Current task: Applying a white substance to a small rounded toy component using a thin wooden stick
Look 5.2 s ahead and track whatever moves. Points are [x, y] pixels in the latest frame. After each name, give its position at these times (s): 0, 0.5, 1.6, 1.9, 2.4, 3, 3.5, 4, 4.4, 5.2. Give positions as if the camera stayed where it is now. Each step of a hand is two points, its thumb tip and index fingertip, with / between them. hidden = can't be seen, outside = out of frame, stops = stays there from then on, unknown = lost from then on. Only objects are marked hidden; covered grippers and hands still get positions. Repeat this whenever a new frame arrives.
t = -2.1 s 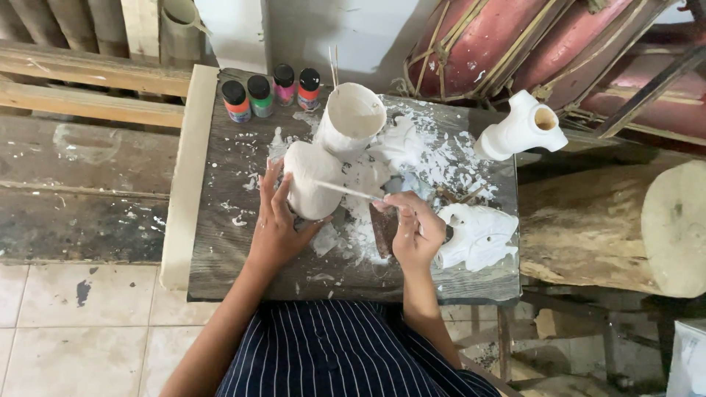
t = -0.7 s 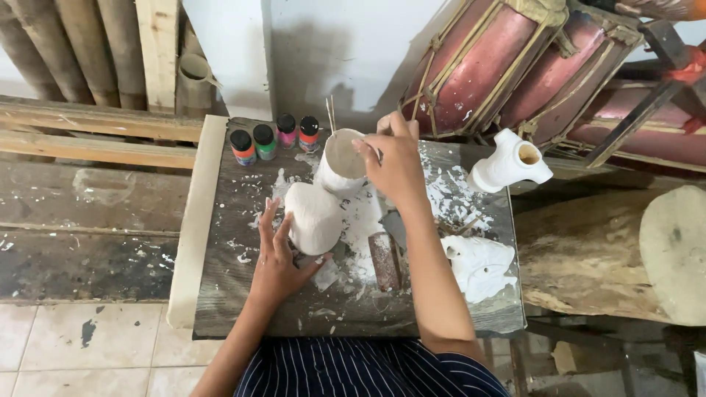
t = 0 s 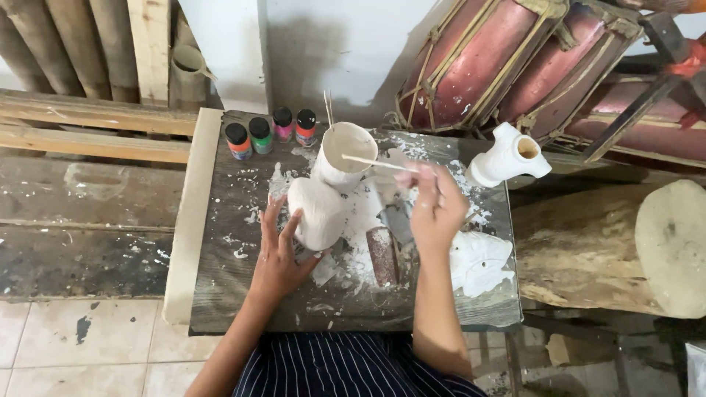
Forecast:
thin white-coated wooden stick: [377, 163] [357, 226] [354, 228] [352, 243] [353, 219] [353, 235] [345, 245] [339, 227] [336, 252] [353, 230]
right hand: [426, 171]/[408, 162] [415, 232]/[391, 232] [410, 227]/[390, 230] [403, 239]/[383, 243] [410, 217]/[391, 219] [409, 232]/[390, 234] [390, 245]/[373, 246] [393, 239]/[373, 235] [379, 255]/[362, 255] [411, 237]/[390, 236]

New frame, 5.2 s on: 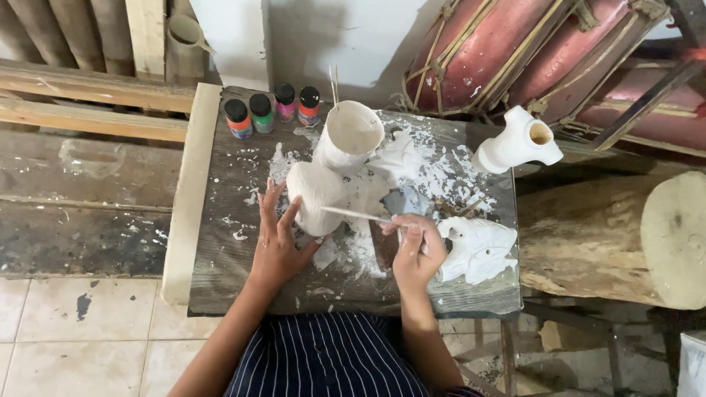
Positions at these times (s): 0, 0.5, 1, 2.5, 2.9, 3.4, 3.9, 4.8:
thin white-coated wooden stick: [357, 215] [355, 228] [362, 211] [338, 221] [348, 222] [335, 209] [335, 218] hidden
left hand: [327, 234]/[299, 199] [327, 234]/[299, 199] [327, 234]/[299, 200] [327, 234]/[301, 198] [324, 236]/[300, 198] [329, 236]/[301, 200] [327, 236]/[302, 199] [324, 239]/[312, 207]
right hand: [418, 223]/[396, 222] [411, 227]/[391, 231] [422, 214]/[401, 216] [387, 241]/[367, 237] [402, 239]/[381, 235] [379, 213]/[363, 215] [375, 223]/[358, 227] [363, 138]/[356, 136]

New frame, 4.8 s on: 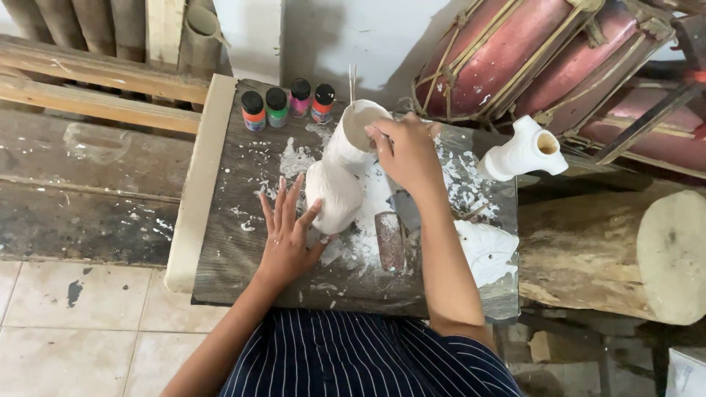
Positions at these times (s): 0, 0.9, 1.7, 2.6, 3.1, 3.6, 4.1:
thin white-coated wooden stick: hidden [356, 180] [350, 185] [343, 176] [341, 163] [344, 174] [343, 179]
right hand: [376, 137]/[370, 134] [401, 164]/[385, 171] [386, 162]/[373, 174] [369, 154]/[356, 167] [368, 148]/[355, 158] [360, 157]/[352, 168] [362, 162]/[358, 175]

